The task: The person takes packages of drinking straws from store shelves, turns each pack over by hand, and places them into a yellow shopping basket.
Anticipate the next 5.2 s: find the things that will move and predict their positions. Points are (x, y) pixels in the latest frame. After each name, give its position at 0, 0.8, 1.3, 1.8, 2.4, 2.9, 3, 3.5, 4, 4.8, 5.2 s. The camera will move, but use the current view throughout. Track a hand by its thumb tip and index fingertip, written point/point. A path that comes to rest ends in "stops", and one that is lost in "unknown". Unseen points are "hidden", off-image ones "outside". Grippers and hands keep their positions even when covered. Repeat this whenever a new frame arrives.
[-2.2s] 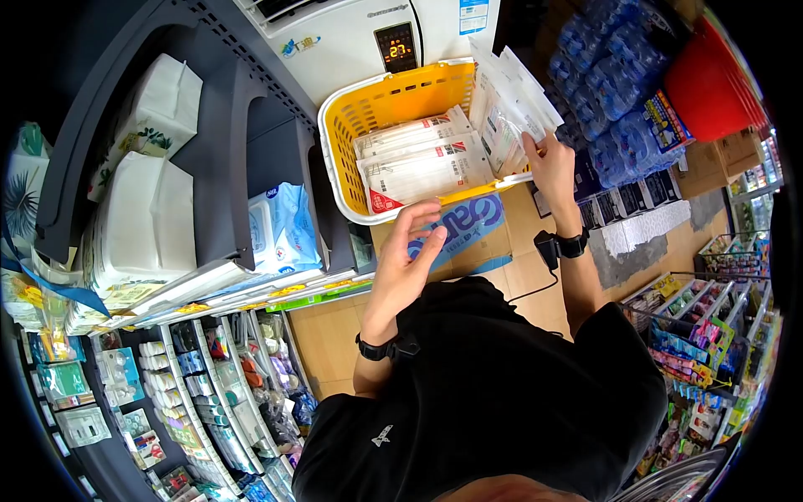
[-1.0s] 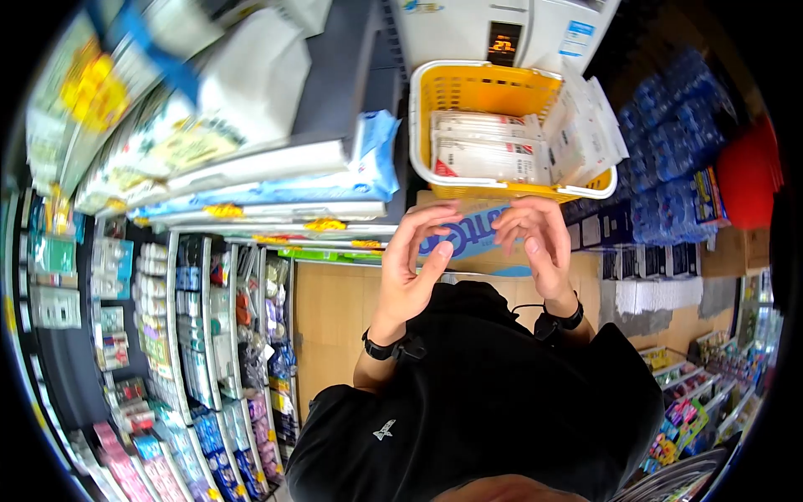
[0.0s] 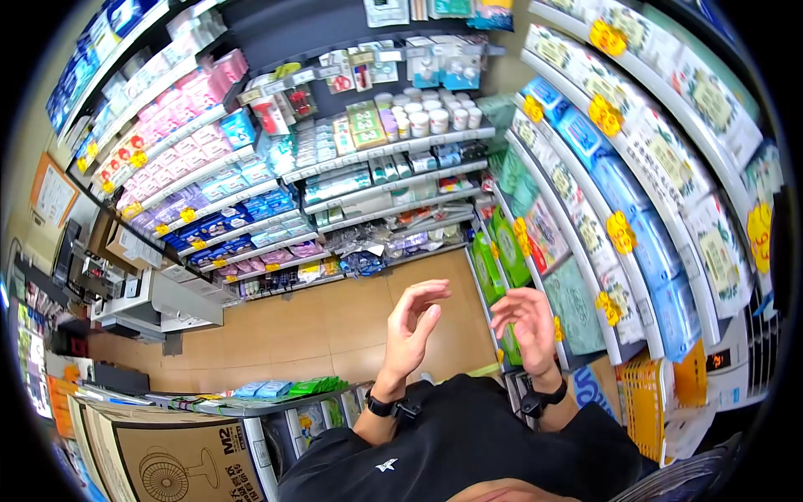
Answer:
white pack of striped drinking straws: (386, 10) (386, 10) (386, 10) (386, 10) outside outside outside outside outside (427, 37) (416, 116)
left hand: (439, 308)/(441, 288) (433, 190)/(433, 176) (425, 119)/(423, 110) (379, 15)/(374, 11) outside outside outside outside outside (426, 35)/(418, 33) (411, 116)/(407, 115)
right hand: (516, 326)/(511, 290) (491, 183)/(486, 165) (480, 98)/(475, 88) (428, 16)/(425, 13) outside outside outside outside outside (461, 43)/(457, 39) (447, 120)/(446, 111)

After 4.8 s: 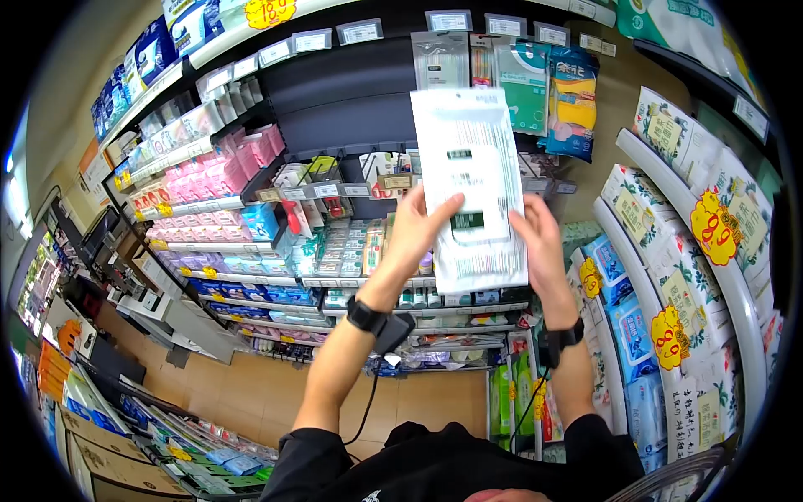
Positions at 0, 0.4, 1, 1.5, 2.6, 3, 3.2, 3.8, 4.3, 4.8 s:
white pack of striped drinking straws: (469, 188) (423, 300) (401, 351) (400, 353) (415, 358) (417, 351) (414, 352) (409, 360) (407, 365) (396, 368)
left hand: (461, 200)/(455, 185) (414, 319)/(415, 306) (385, 373)/(392, 358) (383, 375)/(390, 358) (409, 397)/(413, 367) (391, 375)/(385, 352) (391, 380)/(393, 360) (389, 385)/(396, 370) (387, 392)/(393, 371) (380, 393)/(387, 374)
right hand: (511, 215)/(509, 204) (460, 334)/(464, 316) (432, 388)/(441, 372) (427, 394)/(444, 372) (418, 393)/(428, 367) (439, 381)/(440, 363) (437, 382)/(442, 360) (435, 392)/(444, 375) (428, 396)/(440, 380) (420, 398)/(440, 377)

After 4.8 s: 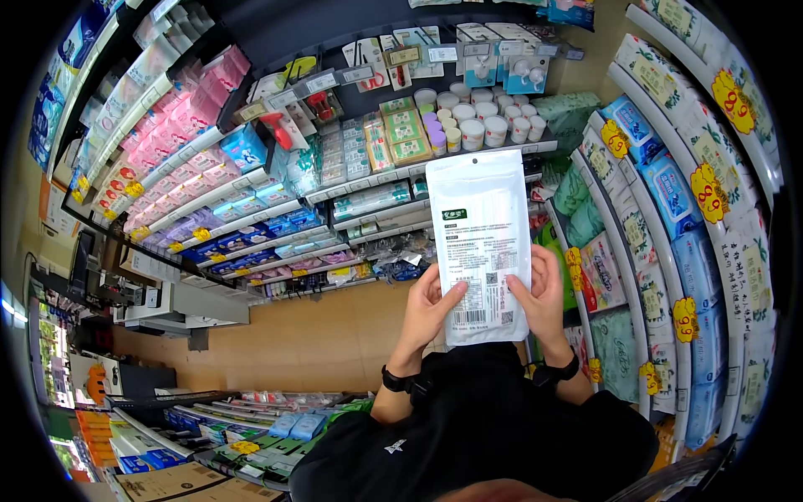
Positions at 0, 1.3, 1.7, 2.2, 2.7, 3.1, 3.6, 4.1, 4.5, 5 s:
white pack of striped drinking straws: (481, 248) (481, 251) (484, 261) (547, 284) (620, 356) (653, 436) outside hidden hidden hidden
left hand: (465, 285)/(463, 261) (450, 282)/(443, 263) (469, 291)/(471, 273) (527, 313)/(528, 305) (592, 380)/(595, 370) (627, 442)/(631, 436) (647, 498)/(663, 484) outside/(660, 493) stops
right hand: (510, 277)/(523, 248) (499, 283)/(499, 265) (512, 292)/(515, 270) (562, 321)/(568, 296) (615, 398)/(631, 370) (638, 469)/(659, 448) unknown

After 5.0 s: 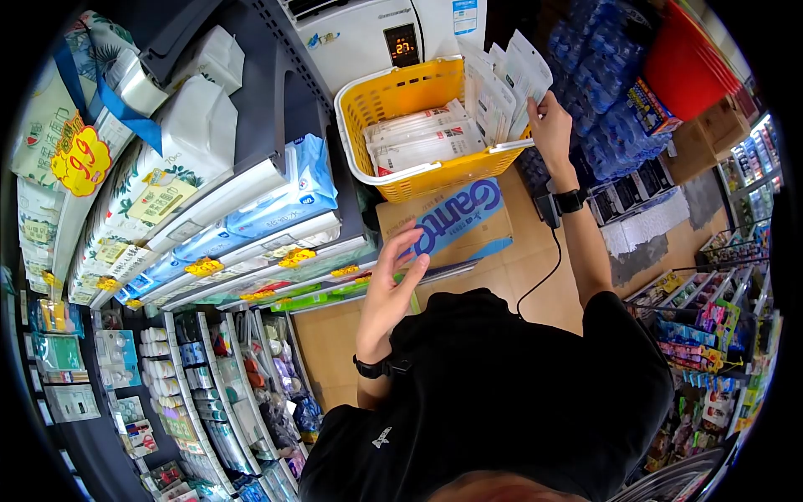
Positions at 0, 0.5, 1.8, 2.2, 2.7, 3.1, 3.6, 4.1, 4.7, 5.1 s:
left hand: (426, 258)/(420, 234) (432, 261)/(428, 237) (265, 393)/(248, 378) (231, 465)/(217, 458) (207, 478)/(197, 472) (175, 457)/(165, 456) (101, 437)/(97, 438) (82, 413)/(86, 428) (77, 415)/(79, 415) (73, 415)/(74, 413)
right hand: (530, 100)/(538, 101) (525, 115)/(533, 114) (271, 360)/(240, 334) (207, 427)/(186, 414) (168, 449)/(151, 440) (136, 431)/(123, 419) (89, 401)/(80, 395) (80, 394)/(73, 383) (79, 395)/(76, 391) (73, 395)/(70, 392)

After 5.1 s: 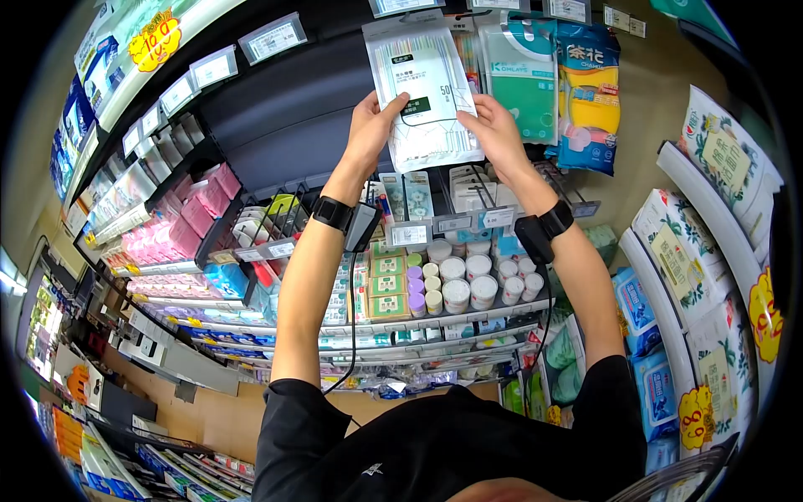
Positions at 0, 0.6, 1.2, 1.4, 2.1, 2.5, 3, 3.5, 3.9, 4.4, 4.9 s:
white pack of striped drinking straws: (422, 92) (425, 117) (416, 263) (406, 387) (398, 482) (404, 491) (404, 499) outside outside outside outside
left hand: (406, 96)/(406, 94) (399, 121)/(404, 113) (377, 278)/(396, 254) (379, 407)/(390, 380) outside/(393, 487) outside/(398, 501) outside/(401, 495) outside outside/(395, 488) outside outside
right hand: (458, 114)/(458, 103) (476, 147)/(478, 124) (479, 319)/(488, 284) (442, 437)/(453, 411) outside outside outside outside outside outside outside

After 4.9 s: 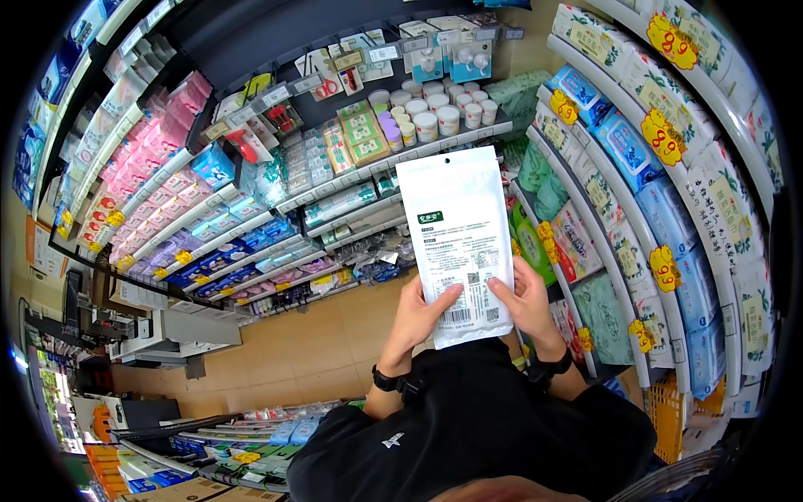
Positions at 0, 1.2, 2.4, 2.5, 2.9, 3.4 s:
white pack of striped drinking straws: (458, 247) (461, 253) (468, 253) (474, 255) (523, 265) (639, 380)
left hand: (459, 288)/(456, 273) (450, 289)/(454, 276) (438, 279)/(420, 255) (442, 275)/(426, 253) (512, 298)/(512, 287) (612, 390)/(616, 381)
right hand: (491, 281)/(490, 262) (492, 287)/(506, 253) (485, 299)/(489, 264) (492, 301)/(495, 266) (537, 323)/(545, 287) (630, 406)/(638, 389)

